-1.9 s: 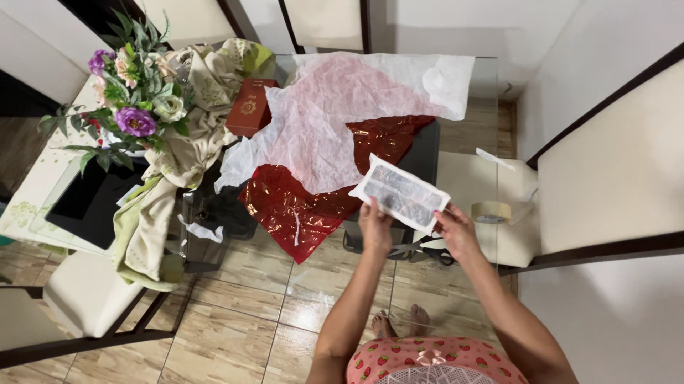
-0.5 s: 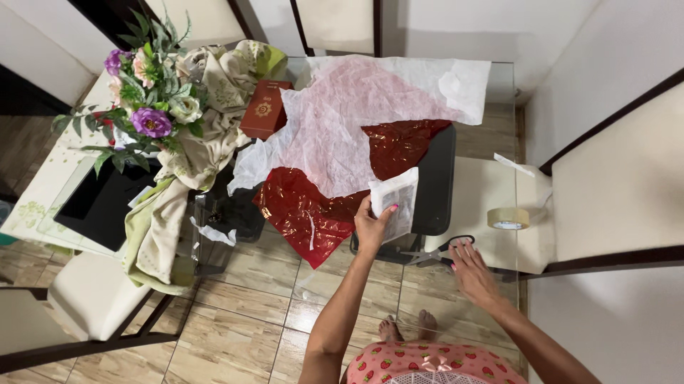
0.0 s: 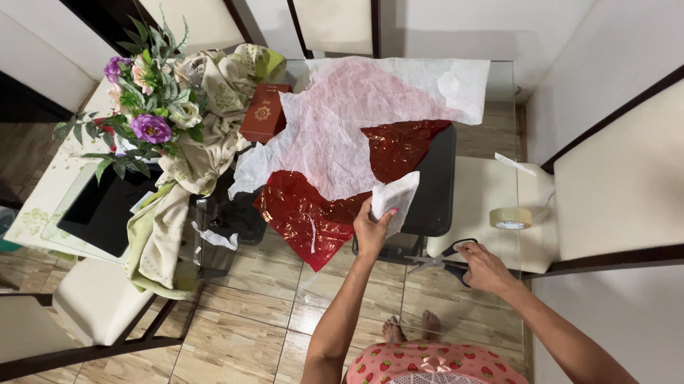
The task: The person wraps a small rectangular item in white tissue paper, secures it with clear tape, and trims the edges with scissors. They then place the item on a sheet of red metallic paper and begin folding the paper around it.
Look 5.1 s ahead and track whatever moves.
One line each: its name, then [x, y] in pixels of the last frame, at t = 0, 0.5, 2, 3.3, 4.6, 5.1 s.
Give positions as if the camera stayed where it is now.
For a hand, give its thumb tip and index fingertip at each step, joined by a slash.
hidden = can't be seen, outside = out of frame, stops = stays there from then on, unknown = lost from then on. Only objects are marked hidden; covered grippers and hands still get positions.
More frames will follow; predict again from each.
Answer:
black-handled scissors: [442, 262] [445, 263] [451, 250] [448, 209] [455, 191] [442, 158]
right hand: [472, 270]/[461, 246] [466, 266]/[462, 252] [471, 267]/[475, 258] [445, 240]/[467, 229] [456, 220]/[475, 215] [431, 182]/[437, 171]

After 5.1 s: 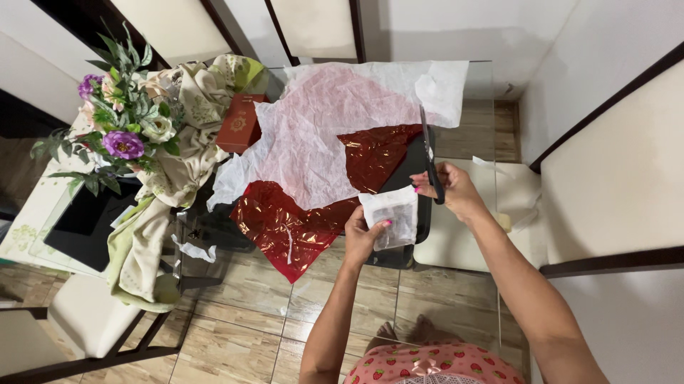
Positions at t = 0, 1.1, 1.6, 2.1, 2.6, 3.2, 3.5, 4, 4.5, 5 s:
small box wrapped in white tissue: [391, 217] [391, 199] [393, 195] [394, 199] [395, 199] [392, 190] [398, 198] [402, 198] [402, 198] [399, 190]
black-handled scissors: [431, 162] [435, 205] [435, 203] [425, 219] [426, 218] [460, 241] [428, 222] [429, 215] [431, 216] [464, 277]
left hand: [389, 221]/[380, 206] [385, 213]/[372, 198] [389, 210]/[378, 194] [396, 208]/[387, 190] [395, 209]/[388, 192] [390, 201]/[378, 183] [401, 206]/[392, 189] [403, 206]/[395, 191] [404, 205]/[396, 189] [397, 202]/[386, 182]
right hand: [420, 187]/[427, 176] [432, 235]/[457, 228] [431, 239]/[460, 222] [423, 253]/[453, 232] [427, 251]/[453, 236] [456, 264]/[481, 255] [427, 257]/[455, 240] [424, 249]/[455, 234] [425, 245]/[453, 239] [470, 291]/[481, 274]

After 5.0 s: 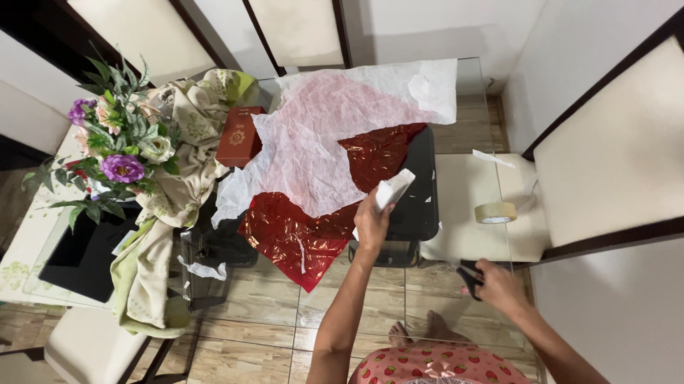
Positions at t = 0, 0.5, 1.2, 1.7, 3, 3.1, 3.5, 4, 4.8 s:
small box wrapped in white tissue: [392, 192] [396, 213] [412, 226] [406, 218] [405, 212] [407, 211] [418, 213] [419, 224] [411, 210]
black-handled scissors: [464, 272] [443, 271] stops
left hand: [391, 204]/[379, 185] [396, 210]/[377, 191] [408, 217]/[400, 204] [399, 209]/[394, 203] [376, 199]/[368, 195] [379, 199]/[372, 195] [377, 198]/[373, 197] [387, 195]/[382, 186] [375, 200]/[375, 194]
right hand: [471, 285]/[480, 267] [443, 232]/[451, 209] [425, 205]/[425, 183] [423, 216]/[424, 206] [430, 234]/[427, 221] [434, 234]/[431, 222] [445, 231]/[441, 221] [449, 232]/[443, 220] [448, 206]/[445, 197]

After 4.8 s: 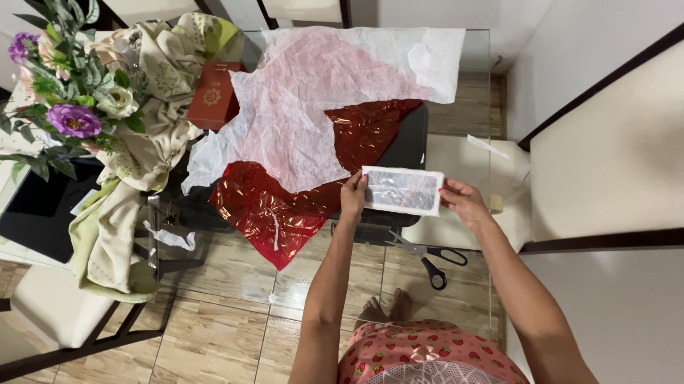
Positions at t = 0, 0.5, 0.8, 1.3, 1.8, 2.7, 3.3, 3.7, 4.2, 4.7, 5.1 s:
small box wrapped in white tissue: [402, 191] [401, 194] [393, 201] [381, 184] [381, 187] [392, 186] [393, 187] [392, 187] stops
black-handled scissors: [425, 255] [425, 255] [425, 255] [426, 256] [441, 261] [429, 214] [430, 209] [429, 208] [428, 207] [427, 207] [440, 202]
left hand: [365, 177]/[366, 170] [368, 191]/[352, 188] [382, 196]/[374, 191] [388, 195]/[372, 186] [384, 197]/[369, 182] [391, 194]/[386, 177] [388, 200]/[391, 177] [385, 200]/[390, 176] [385, 197]/[389, 174] stops
right hand: [441, 191]/[438, 181] [434, 209]/[433, 201] [429, 221]/[436, 209] [440, 275]/[444, 255] [456, 283]/[460, 269] [434, 255]/[455, 228] [436, 248]/[456, 225] [444, 248]/[457, 224] [440, 242]/[456, 220] [443, 239]/[455, 225] [439, 240]/[461, 224]

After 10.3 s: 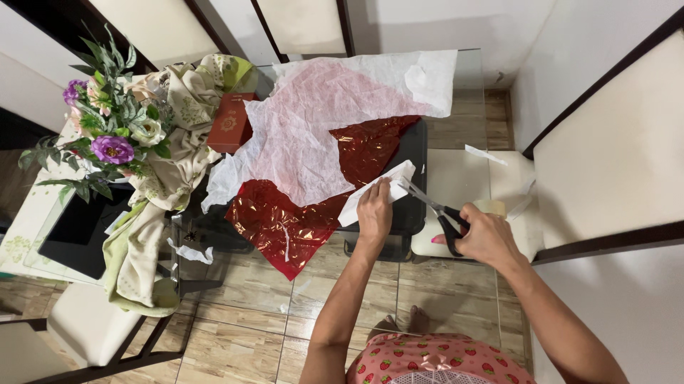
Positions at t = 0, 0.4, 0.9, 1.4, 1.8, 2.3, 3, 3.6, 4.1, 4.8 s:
small box wrapped in white tissue: [385, 187] [386, 186] [388, 185] [392, 180] [393, 181] [395, 180] [381, 201] [408, 218] [429, 218] [423, 222]
black-handled scissors: [437, 209] [431, 208] [428, 203] [434, 199] [428, 201] [446, 194] [444, 266] [446, 274] stops
left hand: [382, 191]/[385, 180] [384, 191]/[387, 178] [385, 189]/[388, 176] [390, 189]/[387, 173] [392, 190]/[389, 172] [391, 191]/[386, 174] [381, 191]/[368, 188] [392, 211]/[388, 208] [372, 224]/[368, 221] [330, 198]/[311, 186]
right hand: [436, 244]/[466, 227] [429, 241]/[457, 220] [426, 232]/[455, 221] [426, 235]/[457, 215] [423, 234]/[454, 216] [433, 218]/[460, 214] [460, 286]/[464, 260] [439, 231]/[438, 225] [460, 227]/[460, 219] [447, 216]/[451, 217]

